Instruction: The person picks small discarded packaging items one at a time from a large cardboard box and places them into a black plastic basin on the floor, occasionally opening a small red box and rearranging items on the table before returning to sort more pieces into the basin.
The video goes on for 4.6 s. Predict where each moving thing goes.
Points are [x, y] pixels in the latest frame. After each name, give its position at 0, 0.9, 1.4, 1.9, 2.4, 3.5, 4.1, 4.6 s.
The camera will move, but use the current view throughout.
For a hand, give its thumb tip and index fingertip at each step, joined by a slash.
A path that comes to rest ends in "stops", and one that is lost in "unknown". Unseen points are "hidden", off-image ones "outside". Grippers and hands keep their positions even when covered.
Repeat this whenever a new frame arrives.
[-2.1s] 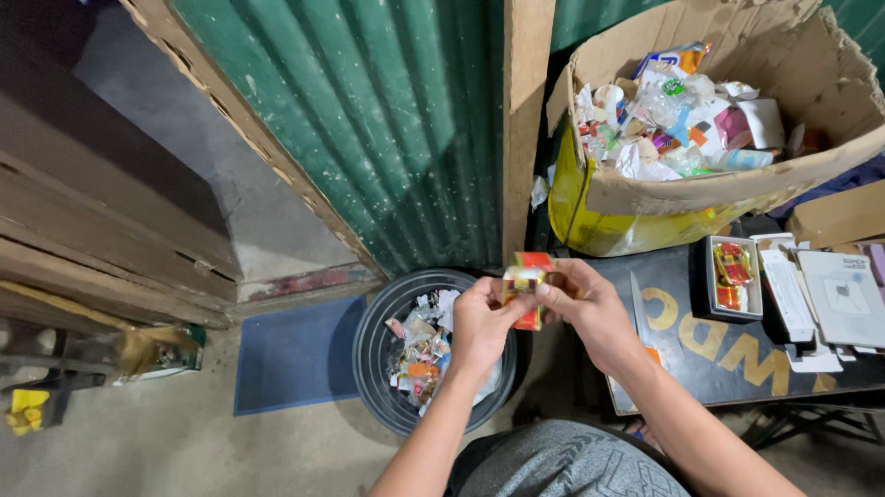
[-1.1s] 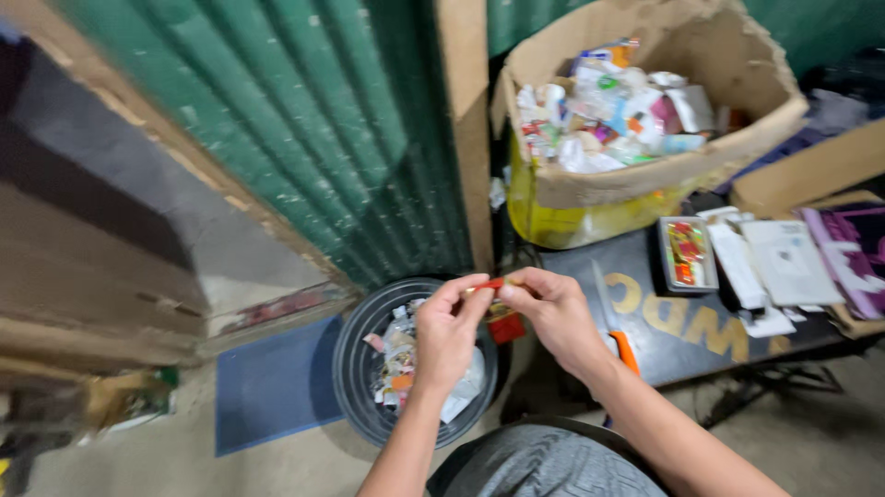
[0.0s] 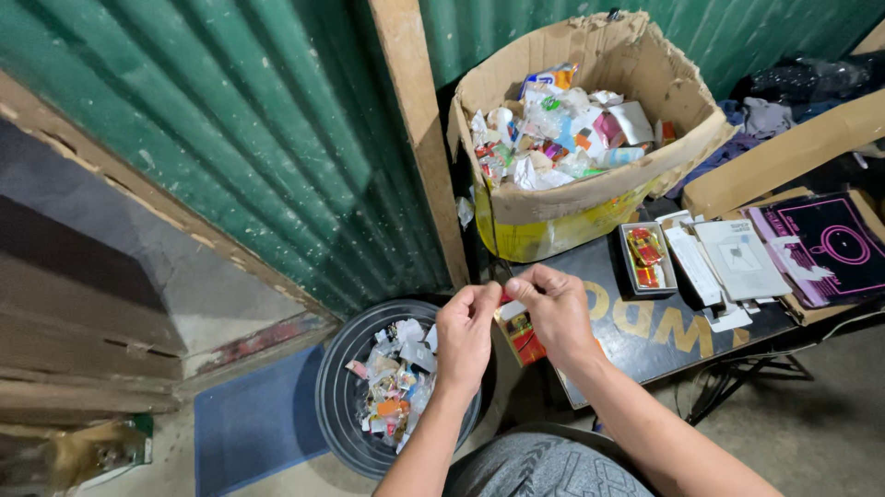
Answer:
red and gold packet with white flap: [520, 329] [511, 282] [491, 281] [493, 268] [506, 271] [540, 284] [619, 288] [678, 290]
left hand: [498, 292]/[502, 295] [517, 297]/[506, 302] [500, 290]/[494, 296] [511, 298]/[512, 309] [519, 299]/[510, 310] [540, 278]/[543, 277] [604, 254]/[599, 256] [654, 243]/[637, 274]
right hand: [510, 285]/[509, 293] [528, 272]/[522, 278] [516, 294]/[513, 299] [516, 280]/[515, 289] [531, 278]/[522, 289] [558, 292]/[558, 297] [612, 276]/[610, 291] [665, 261]/[667, 275]

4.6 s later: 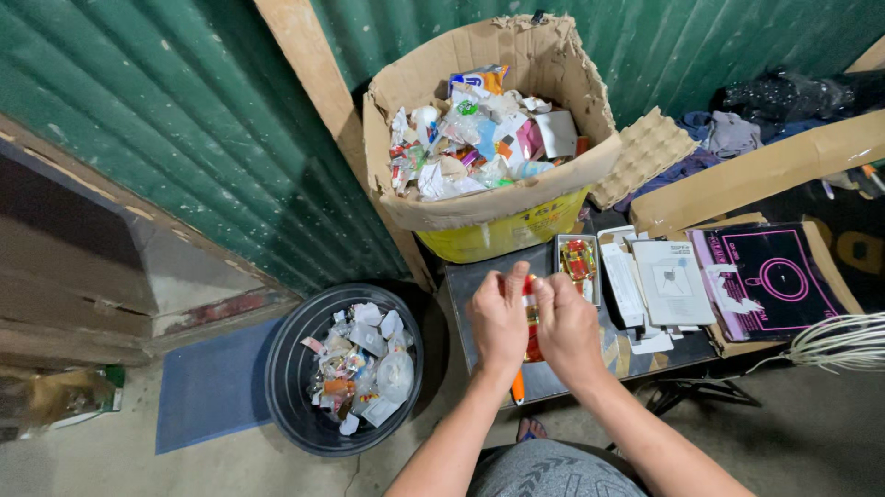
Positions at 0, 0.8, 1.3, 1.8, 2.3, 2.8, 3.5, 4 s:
red and gold packet with white flap: [531, 318] [575, 298] [540, 314] [599, 277] [579, 265] stops
red and gold packet: [582, 145] [582, 145] [582, 145] [582, 145] [582, 145] [531, 144] [446, 143] [365, 264]
left hand: [525, 266]/[513, 293] [577, 313]/[568, 333] [534, 317]/[537, 327] [505, 347]/[504, 350] [510, 208]/[513, 210] [588, 129]/[579, 122] [417, 129]/[423, 122] [363, 258]/[351, 235]
right hand: [538, 283]/[543, 296] [599, 259]/[586, 284] [554, 330]/[550, 336] [614, 285]/[610, 294] [618, 301]/[614, 304] [682, 309]/[668, 308] [527, 219]/[526, 222] [403, 266]/[399, 270]

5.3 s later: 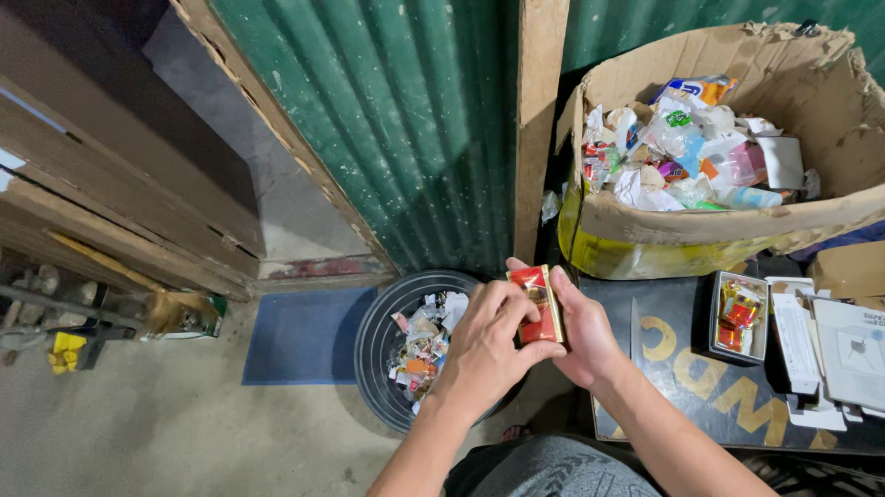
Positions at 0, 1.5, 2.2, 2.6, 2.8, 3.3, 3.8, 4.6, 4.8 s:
red and gold packet: [535, 305] [524, 313] [508, 305] [510, 303] [509, 306] [508, 301] [502, 294] [503, 305] [505, 310]
left hand: [563, 354]/[533, 311] [549, 365]/[526, 345] [505, 319]/[500, 320] [492, 316]/[500, 295] [502, 325]/[504, 308] [525, 352]/[508, 341] [504, 340]/[504, 331] [500, 344]/[496, 306] [503, 353]/[490, 319]
right hand: [558, 268]/[511, 264] [520, 298]/[505, 285] [532, 279]/[516, 281] [515, 281]/[516, 294] [513, 280]/[517, 296] [508, 287]/[511, 296] [506, 281]/[515, 282] [510, 279]/[515, 289] [506, 285]/[509, 294]

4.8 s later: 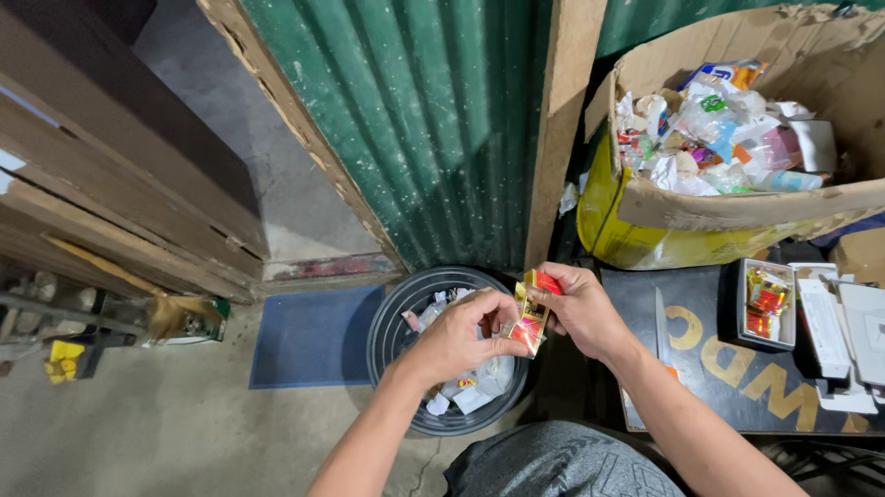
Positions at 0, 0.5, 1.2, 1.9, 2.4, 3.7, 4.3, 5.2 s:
red and gold packet: [532, 312] [529, 317] [514, 300] [551, 290] [564, 313] [774, 342] [813, 357] [842, 331]
left hand: [524, 356]/[511, 321] [502, 327]/[501, 324] [491, 312]/[489, 333] [430, 344]/[417, 351] [553, 310]/[554, 316] [780, 352]/[763, 354] [813, 363]/[808, 377] [842, 336]/[823, 352]
right hand: [527, 287]/[530, 297] [522, 295]/[522, 298] [522, 274]/[523, 288] [561, 269]/[557, 282] [561, 291]/[566, 291] [764, 372]/[759, 366] [809, 387]/[811, 388] [833, 353]/[819, 350]

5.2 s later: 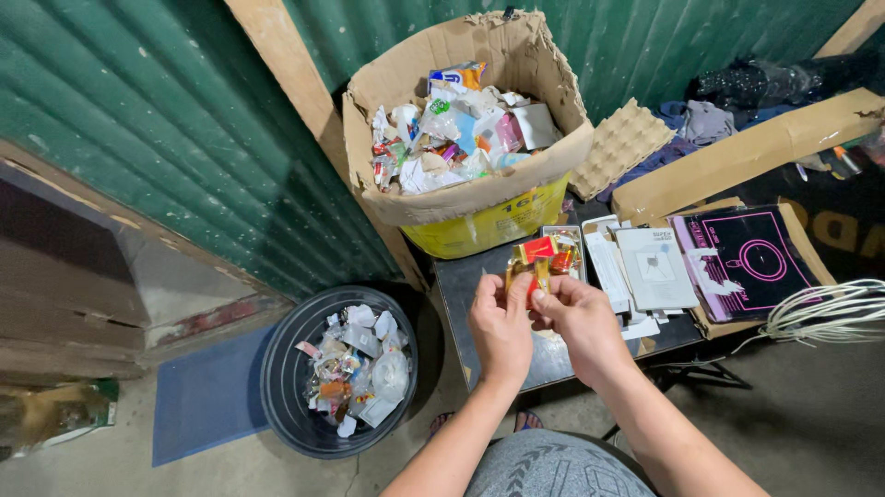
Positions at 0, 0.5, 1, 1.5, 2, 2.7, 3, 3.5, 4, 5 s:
red and gold packet: [532, 272] [538, 273] [545, 292] [547, 292] [557, 298] [547, 286] [562, 276] [552, 278] [516, 305] [560, 241]
left hand: [524, 278]/[519, 295] [549, 284]/[534, 284] [526, 258]/[542, 267] [529, 262]/[543, 283] [547, 263]/[543, 278] [534, 247]/[534, 274] [552, 256]/[548, 285] [533, 260]/[550, 292] [492, 276]/[504, 292] [525, 296]/[515, 286]
right hand: [536, 291]/[530, 292] [548, 287]/[547, 294] [558, 264]/[542, 262] [554, 267]/[548, 269] [560, 270]/[551, 276] [554, 263]/[559, 267] [581, 242]/[569, 271] [569, 249]/[557, 286] [522, 319]/[530, 332] [570, 266]/[587, 254]

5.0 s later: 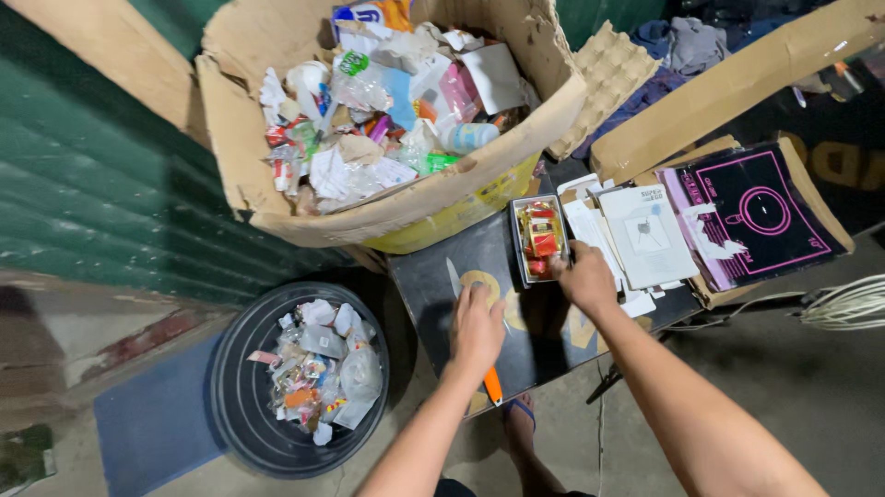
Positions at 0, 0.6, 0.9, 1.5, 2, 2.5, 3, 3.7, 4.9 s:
small light blue bottle: [472, 137] [472, 137] [472, 137] [472, 137] [472, 137] [472, 137] [472, 137] [472, 137] [499, 157]
left hand: [502, 302]/[490, 290] [558, 242]/[554, 210] [557, 244]/[554, 212] [570, 231]/[553, 202] [557, 159]/[548, 156] [468, 298]/[467, 301] [324, 388]/[313, 397] [317, 320]/[320, 318] [480, 162]/[503, 141]
right hand: [554, 259]/[574, 243] [593, 401]/[602, 388] [575, 424]/[581, 412] [573, 431]/[578, 423] [589, 437]/[592, 430] [601, 405]/[599, 398] [512, 382]/[510, 382] [471, 229]/[478, 213] [466, 237]/[458, 184]

